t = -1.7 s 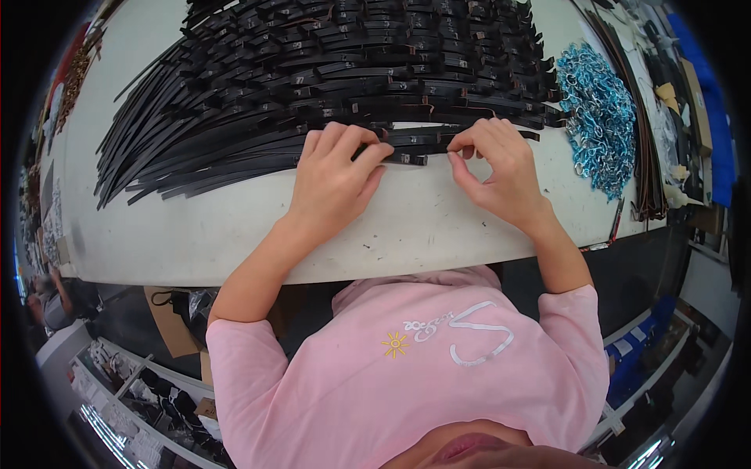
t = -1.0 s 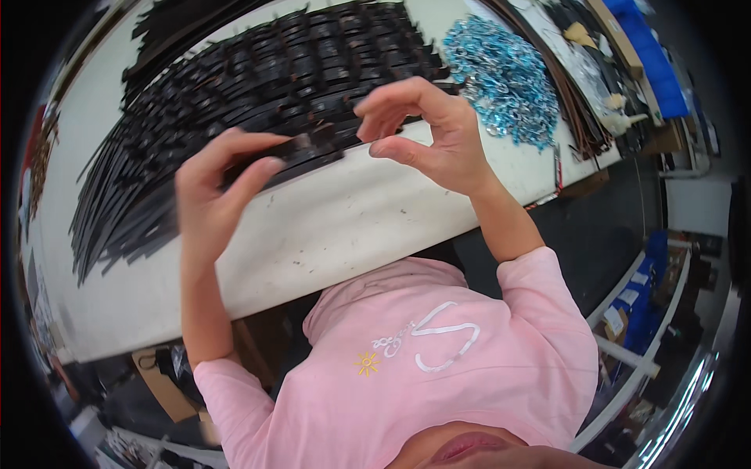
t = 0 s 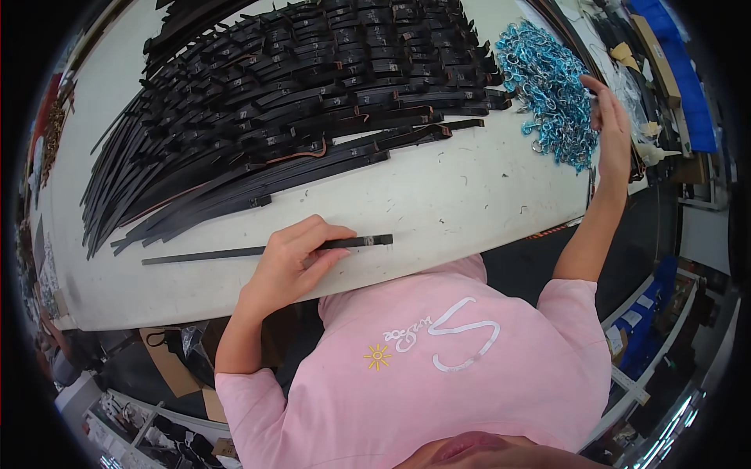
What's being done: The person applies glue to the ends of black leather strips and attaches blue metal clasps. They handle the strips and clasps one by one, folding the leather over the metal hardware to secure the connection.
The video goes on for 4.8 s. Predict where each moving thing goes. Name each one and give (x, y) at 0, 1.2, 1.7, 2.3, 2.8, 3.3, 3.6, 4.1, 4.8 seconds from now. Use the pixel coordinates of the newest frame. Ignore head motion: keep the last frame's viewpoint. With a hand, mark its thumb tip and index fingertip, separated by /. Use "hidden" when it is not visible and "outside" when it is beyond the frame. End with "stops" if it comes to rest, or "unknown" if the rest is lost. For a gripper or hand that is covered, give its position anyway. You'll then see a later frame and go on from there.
black leather strip: (258, 251) (216, 257) (184, 267) (186, 264) (183, 268) (185, 265) (187, 262) (203, 246) (261, 187)
blue metal clasp with ring: hidden (308, 211) (268, 177) (263, 176) (249, 188) (253, 185) (256, 186) (300, 201) (277, 184)
left hand: (342, 252)/(347, 234) (284, 208)/(283, 211) (230, 179)/(237, 174) (228, 181)/(236, 175) (227, 188)/(234, 185) (228, 186)/(236, 181) (231, 187)/(238, 181) (277, 195)/(276, 191) (258, 166)/(255, 180)
right hand: (595, 95)/(578, 78) (409, 234)/(417, 169) (325, 258)/(300, 203) (300, 180)/(287, 174) (308, 184)/(301, 180) (279, 185)/(262, 183) (289, 177)/(282, 178) (380, 261)/(346, 228) (348, 316)/(335, 319)

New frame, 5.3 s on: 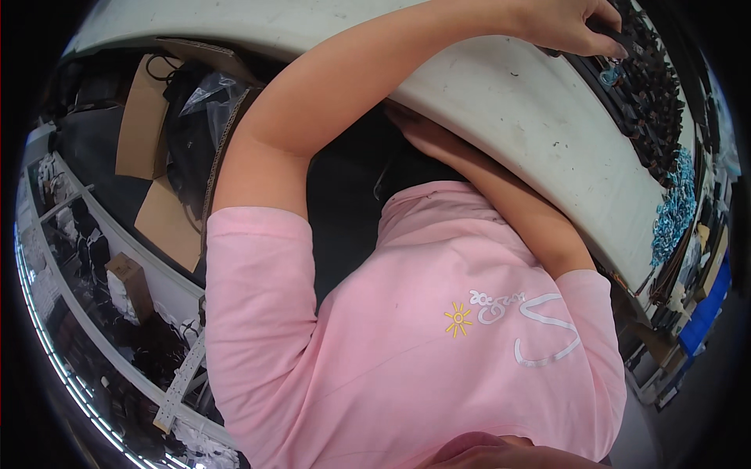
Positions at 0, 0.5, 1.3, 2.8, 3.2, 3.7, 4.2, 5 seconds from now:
black leather strip: (604, 28) (609, 40) (640, 89) (560, 87) (563, 93) (560, 87) (552, 60) (565, 58)
blue metal clasp with ring: (610, 73) (607, 82) (619, 120) (617, 153) (616, 154) (612, 151) (643, 163) (624, 143)
left hand: (620, 51)/(598, 41) (612, 64)/(602, 48) (630, 102)/(622, 84) (622, 139)/(606, 143) (621, 139)/(604, 142) (615, 140)/(609, 134) (597, 121)/(616, 112) (605, 148)/(622, 129)
right hand: (384, 114)/(383, 99) (550, 233)/(556, 219) (575, 266)/(571, 274) (628, 155)/(601, 169) (627, 153)/(599, 167) (614, 157)/(598, 151) (645, 165)/(639, 152) (634, 153)/(620, 147)

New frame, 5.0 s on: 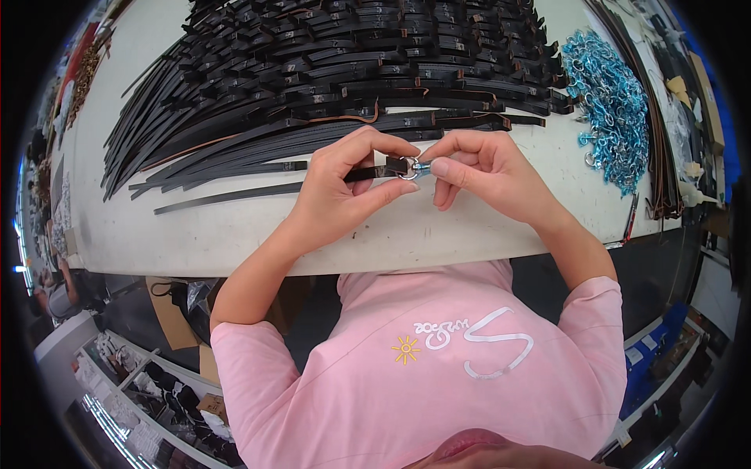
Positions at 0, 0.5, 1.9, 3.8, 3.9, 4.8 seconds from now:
black leather strip: (287, 189) (295, 190) (293, 187) (305, 189) (305, 189) (299, 187)
blue metal clasp with ring: (420, 168) (427, 175) (443, 177) (448, 171) stops
left hand: (407, 192)/(412, 154) (414, 196)/(416, 162) (394, 194)/(402, 176) (408, 187)/(410, 171) stops
right hand: (435, 169)/(426, 171) (439, 175)/(438, 176) (423, 187)/(415, 186) (418, 179)/(418, 185) (418, 179)/(418, 185) (424, 175)/(420, 178)

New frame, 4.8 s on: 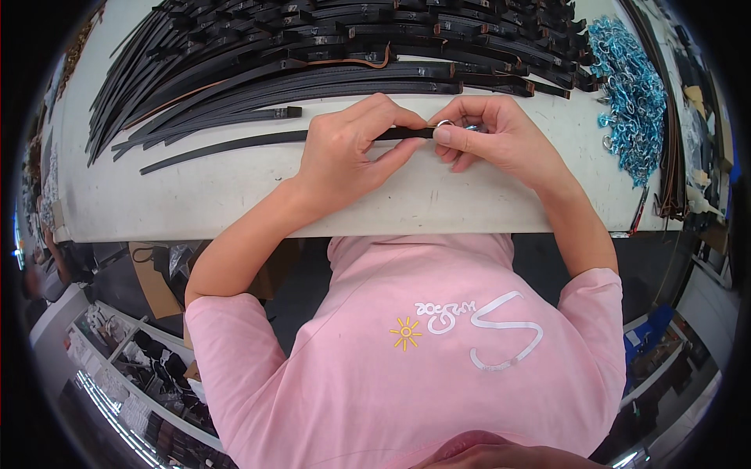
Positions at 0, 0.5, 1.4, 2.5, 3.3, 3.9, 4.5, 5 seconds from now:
black leather strip: (291, 137) (295, 142) (298, 153) (302, 167) (267, 168) (276, 167) (283, 167) (296, 173)
blue metal clasp with ring: (459, 127) (463, 129) (463, 128) (458, 123) (459, 127) (464, 128) (464, 128) (468, 142)
left hand: (406, 140)/(415, 125) (408, 145)/(417, 127) (404, 136)/(401, 134) (417, 131)/(406, 137) (414, 132)/(409, 145) (407, 132)/(404, 142) (410, 134)/(406, 143) (412, 146)/(400, 149)
right hand: (436, 131)/(429, 135) (436, 134)/(431, 137) (431, 135)/(431, 135) (429, 128)/(432, 133) (439, 132)/(431, 134) (437, 135)/(430, 137) (437, 135)/(433, 137) (432, 158)/(435, 167)

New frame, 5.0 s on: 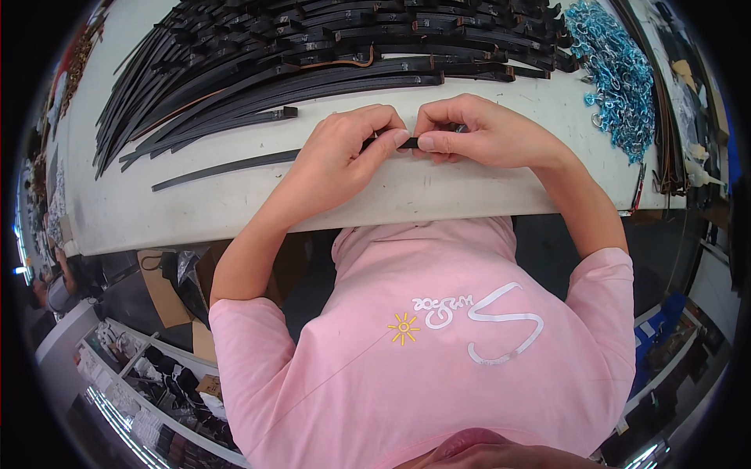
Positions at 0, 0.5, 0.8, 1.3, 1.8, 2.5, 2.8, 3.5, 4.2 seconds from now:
black leather strip: (287, 156) (301, 162) (317, 167) (317, 167) (317, 167) (317, 167) (317, 167) (270, 163) (240, 183)
blue metal clasp with ring: (455, 130) (434, 152) (436, 148) (436, 148) (436, 148) (436, 148) (436, 148) (428, 143) (432, 140)
black leather strip: hidden hidden (524, 70) (599, 56) outside (244, 140) (246, 149) (240, 143) (240, 143)
blue metal clasp with ring: hidden hidden hidden hidden hidden hidden (631, 77) (563, 96) (452, 139)
left hand: (400, 136)/(391, 141) (320, 150)/(311, 151) (350, 122)/(351, 116) (456, 41)/(465, 1) outside (360, 100)/(365, 74) (354, 125)/(359, 99) (381, 161)/(386, 147) (392, 147)/(397, 153)
right hand: (421, 146)/(425, 156) (504, 116)/(491, 106) (552, 77)/(551, 70) unknown

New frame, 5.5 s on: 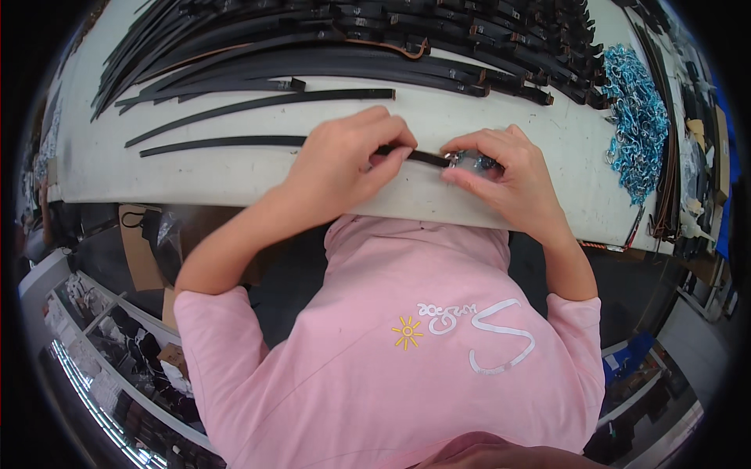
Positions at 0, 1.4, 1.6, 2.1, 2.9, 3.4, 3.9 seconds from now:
blue metal clasp with ring: (465, 159) (448, 165) stops
black leather strip: (258, 102) (290, 112) (297, 111) (303, 93) (299, 110) (319, 132) (321, 122)
blue metal clasp with ring: (482, 163) (462, 93) (460, 92) (494, 102) (457, 110) (474, 154) hidden
left hand: (395, 154)/(406, 145) (447, 82)/(439, 99) (447, 92)/(442, 94) (441, 112)/(460, 85) (440, 130)/(447, 92) (460, 170)/(479, 134) (442, 148)/(455, 129)
right hand: (453, 169)/(459, 145) (484, 90)/(472, 73) (482, 84)/(465, 77) (508, 103)/(500, 82) (479, 121)/(487, 103) (471, 152)/(454, 153) (477, 145)/(464, 148)

